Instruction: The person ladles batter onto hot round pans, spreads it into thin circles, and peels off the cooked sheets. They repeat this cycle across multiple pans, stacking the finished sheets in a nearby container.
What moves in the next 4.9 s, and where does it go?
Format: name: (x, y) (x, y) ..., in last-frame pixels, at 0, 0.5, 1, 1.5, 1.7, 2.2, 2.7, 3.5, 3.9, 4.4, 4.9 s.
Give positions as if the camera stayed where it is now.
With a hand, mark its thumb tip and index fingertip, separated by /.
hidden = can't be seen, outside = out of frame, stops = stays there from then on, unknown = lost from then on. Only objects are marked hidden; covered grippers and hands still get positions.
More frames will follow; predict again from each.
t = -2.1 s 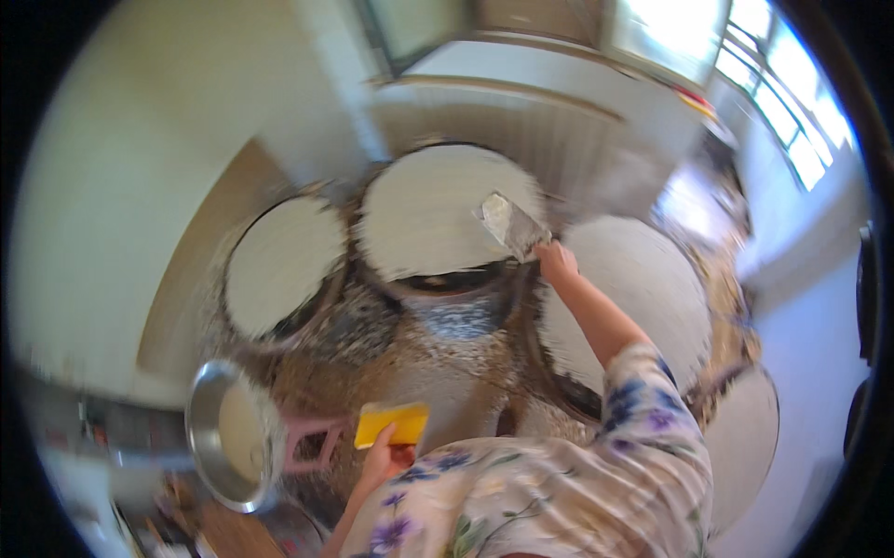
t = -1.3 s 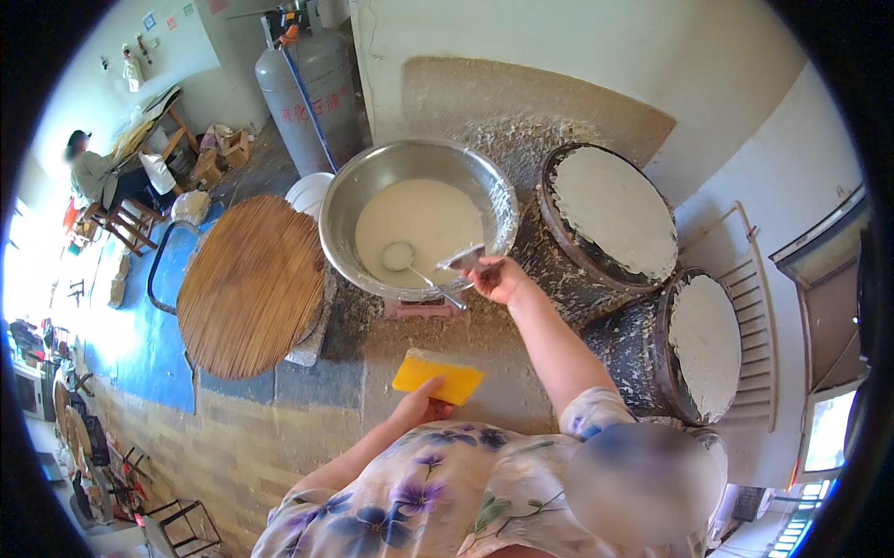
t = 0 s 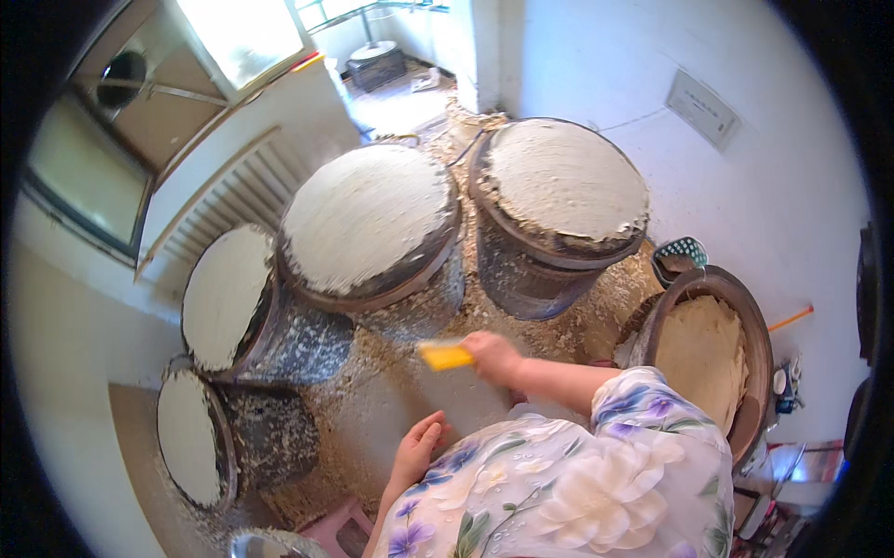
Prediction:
yellow plastic scraper: (447, 354) (590, 266) (629, 250) (631, 212) (654, 192) (622, 204) (628, 220) (626, 224) (573, 267) (491, 245) (489, 242)
left hand: (434, 426)/(440, 416) (478, 368)/(482, 365) (458, 344)/(466, 348) (476, 290)/(479, 299) (487, 275)/(490, 285) (504, 252)/(505, 262) (505, 247)/(507, 254) (510, 257)/(513, 264) (491, 274)/(496, 280) (455, 325)/(462, 328) (445, 336)/(453, 337)
right hand: (478, 359)/(467, 349) (604, 275)/(603, 264) (632, 266)/(635, 259) (642, 227)/(642, 216) (657, 207)/(655, 202) (637, 211)/(633, 202) (645, 229)/(639, 219) (644, 230)/(641, 221) (593, 271)/(588, 261) (509, 245)/(509, 242) (508, 252)/(509, 247)

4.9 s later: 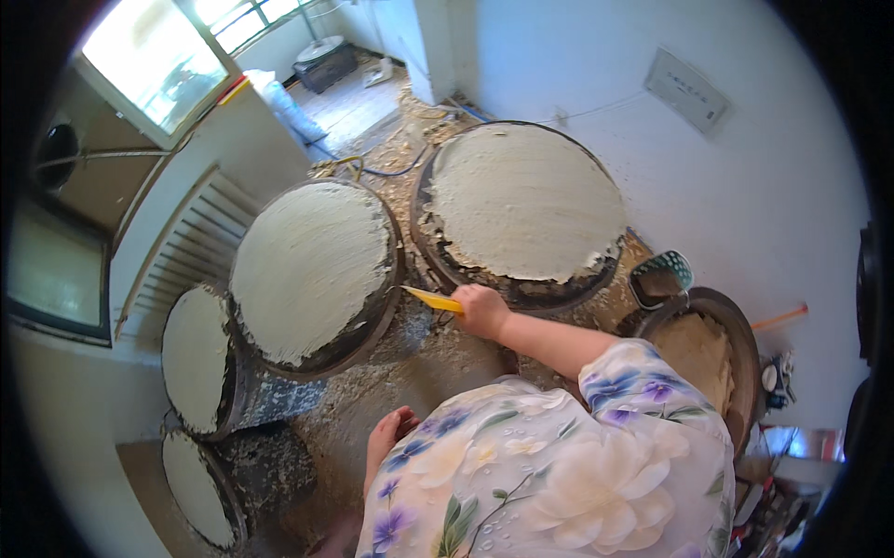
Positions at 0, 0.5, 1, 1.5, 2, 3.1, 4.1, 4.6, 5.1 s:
yellow plastic scraper: (434, 300) (601, 281) (620, 184) (511, 119) (409, 228) (617, 269) (637, 313) (617, 305) (592, 317)
thin round cooked sheet: (525, 201) (525, 201) (525, 201) (525, 201) (525, 201) (525, 201) (531, 184) (543, 147) (546, 170)
left hand: (395, 414)/(405, 410) (409, 388)/(419, 386) (435, 357)/(443, 361) (437, 384)/(445, 391) (417, 390)/(426, 392) (407, 391)/(417, 389) (542, 238)/(542, 236) (516, 150)/(510, 151) (529, 206)/(532, 202)
right hand: (457, 309)/(458, 302) (605, 280)/(609, 284) (620, 189)/(630, 197) (524, 121)/(529, 120) (419, 208)/(416, 210) (625, 289)/(625, 287) (635, 331)/(641, 323) (620, 323)/(625, 314) (597, 337)/(601, 328)

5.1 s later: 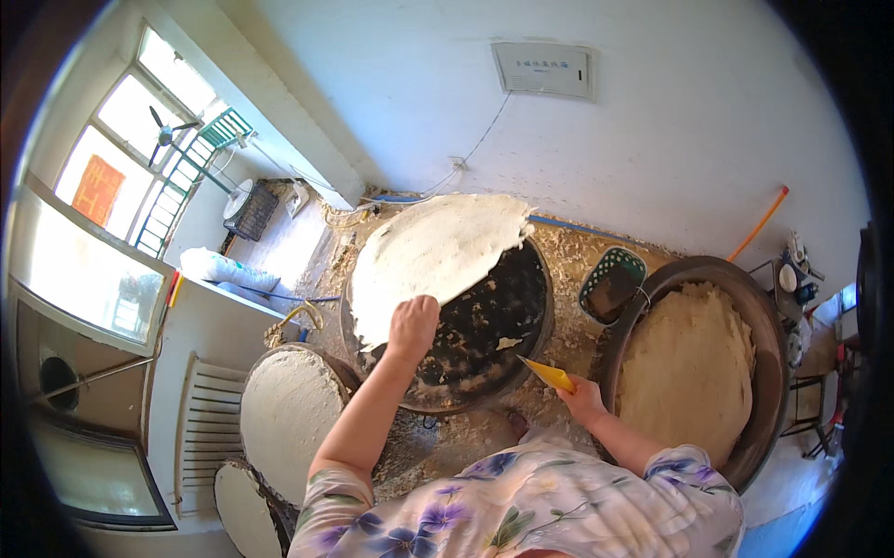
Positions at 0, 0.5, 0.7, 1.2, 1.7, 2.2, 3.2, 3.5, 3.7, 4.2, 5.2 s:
yellow plastic scraper: (548, 374) (576, 433) (579, 460) (613, 478) (702, 453) (760, 409) (719, 385) (645, 441) (540, 549) outside outside
thin round cooked sheet: (436, 259) (459, 333) (466, 364) (522, 444) (672, 437) (701, 406) stops
left hand: (428, 313)/(429, 308) (463, 413)/(462, 408) (458, 438)/(455, 434) (496, 456)/(504, 440) (764, 388)/(764, 352) (669, 405)/(664, 391) (554, 556)/(554, 554) outside outside outside outside
right hand: (559, 391)/(562, 379) (583, 449)/(586, 438) (584, 475)/(587, 464) (616, 490)/(616, 483) (709, 459)/(698, 453) (764, 416)/(757, 410) (724, 387)/(719, 384) (654, 449)/(647, 441) (557, 555)/(546, 548) outside outside

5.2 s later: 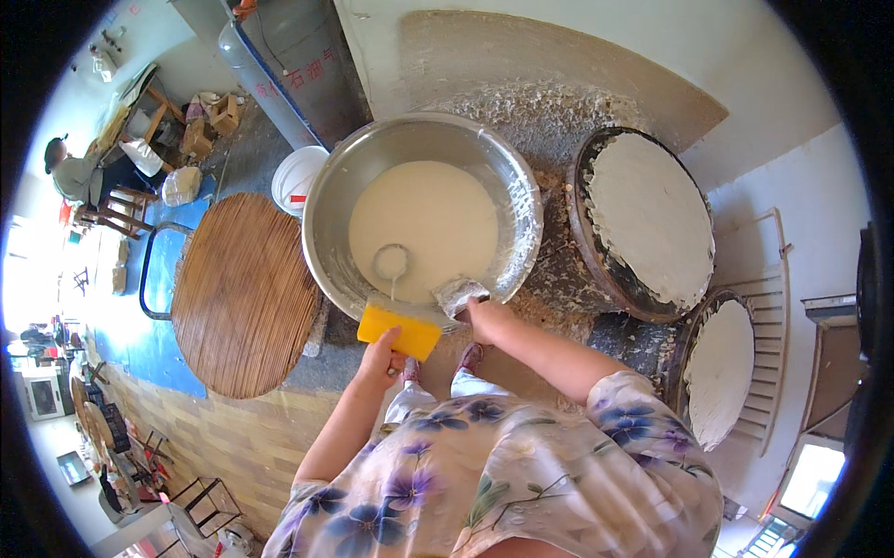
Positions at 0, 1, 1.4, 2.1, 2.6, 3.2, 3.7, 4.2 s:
yellow plastic scraper: (400, 328) (372, 348) (423, 339) (396, 330) (340, 357) outside outside outside
metal batter spreader with wooden handle: (461, 297) (447, 271) (471, 266) (495, 291) (490, 321) outside outside outside
long-handled metal ladle: (393, 272) (378, 279) (439, 277) (423, 255) (488, 281) outside outside outside
left hand: (398, 327)/(406, 331) (377, 358)/(358, 359) (421, 346)/(417, 346) (393, 336)/(395, 332) (323, 367)/(330, 345) outside outside outside
right hand: (478, 326)/(479, 300) (473, 294)/(460, 275) (492, 293)/(499, 288) (511, 354)/(540, 328) (475, 373)/(488, 364) outside outside outside

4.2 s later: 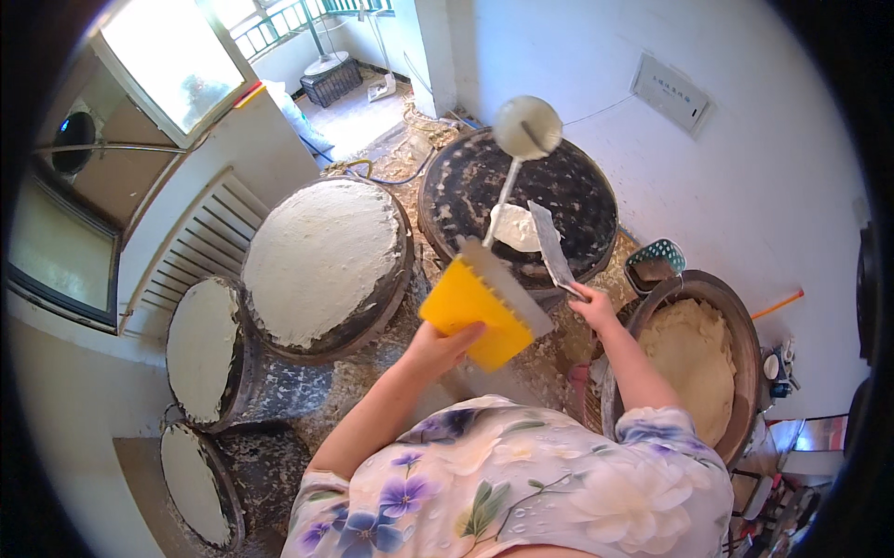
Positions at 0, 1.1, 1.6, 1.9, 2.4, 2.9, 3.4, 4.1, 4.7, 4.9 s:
yellow plastic scraper: (483, 306) outside outside outside outside (327, 492) (343, 392) (353, 368) (336, 371) (334, 365)
metal batter spreader with wooden handle: (552, 247) (526, 250) (559, 256) (505, 267) (571, 250) (572, 239) (493, 242) (478, 234) (472, 226) (492, 210)
long-handled metal ladle: (521, 146) outside outside hidden hidden hidden hidden hidden hidden hidden
left hand: (474, 324)/(474, 317) outside outside outside (328, 546)/(327, 542) (337, 495)/(340, 489) (344, 404)/(346, 397) (356, 381)/(357, 372) (338, 384)/(337, 375) (336, 378)/(335, 368)
right hand: (571, 302)/(572, 286) (530, 291)/(530, 273) (559, 292)/(561, 284) (519, 304)/(517, 284) (562, 297)/(567, 279) (590, 286)/(581, 273) (540, 276)/(526, 267) (525, 260)/(515, 255) (508, 264)/(502, 248) (531, 239)/(526, 236)

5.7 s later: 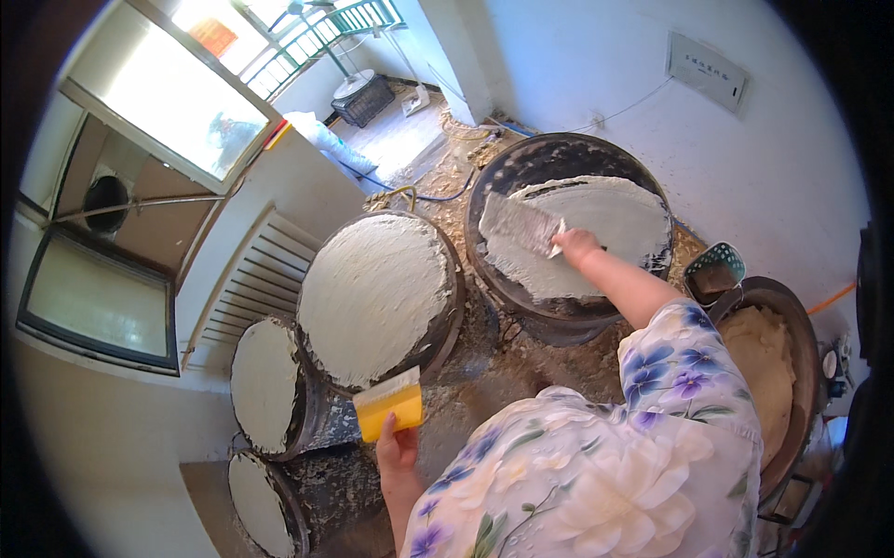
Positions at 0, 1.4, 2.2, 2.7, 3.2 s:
yellow plastic scraper: (388, 406) (385, 442) (379, 404) (377, 375) (376, 421)
metal batter spreader with wooden handle: (522, 225) (612, 173) (613, 165) (680, 223) (579, 143)
left hand: (392, 417)/(390, 407) (386, 443)/(386, 437) (380, 412)/(380, 403) (378, 382)/(380, 376) (377, 427)/(376, 420)
right hand: (567, 246)/(560, 246) (607, 212)/(607, 198) (626, 190)/(626, 194) (691, 266)/(687, 255) (596, 165)/(596, 168)

